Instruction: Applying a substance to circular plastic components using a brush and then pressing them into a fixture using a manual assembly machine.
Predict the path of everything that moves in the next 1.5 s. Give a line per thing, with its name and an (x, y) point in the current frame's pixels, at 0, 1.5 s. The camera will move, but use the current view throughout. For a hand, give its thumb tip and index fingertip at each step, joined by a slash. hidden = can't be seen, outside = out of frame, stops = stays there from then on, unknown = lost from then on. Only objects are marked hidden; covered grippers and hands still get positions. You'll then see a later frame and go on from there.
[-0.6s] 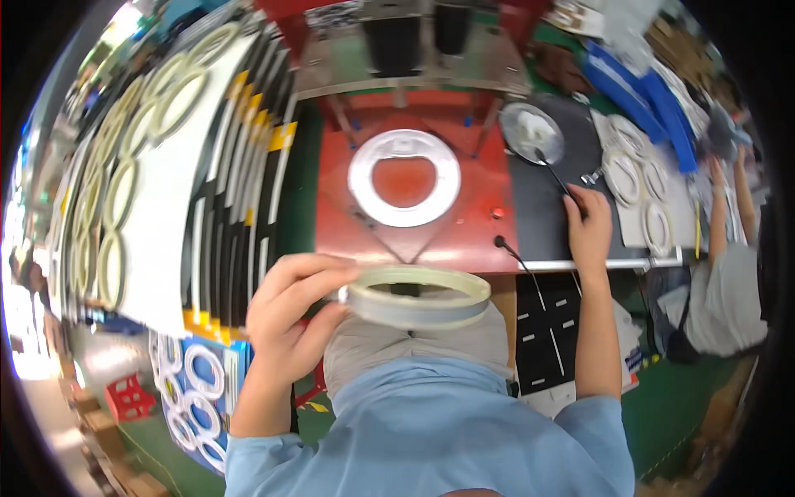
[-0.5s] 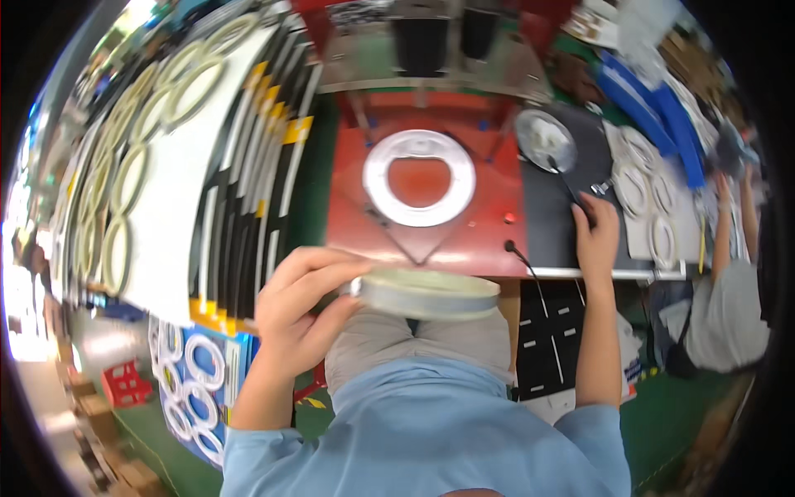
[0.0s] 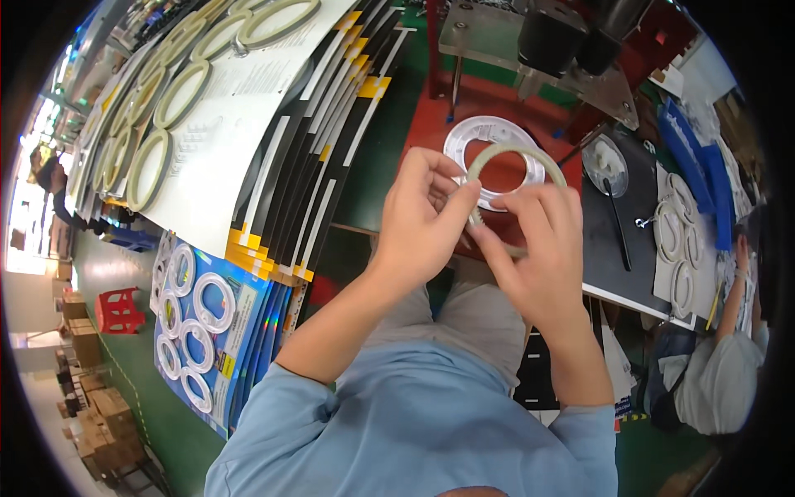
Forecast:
pale green plastic ring with gray band: (517, 199) (500, 151)
left hand: (473, 187)/(454, 177) (523, 177)/(511, 144)

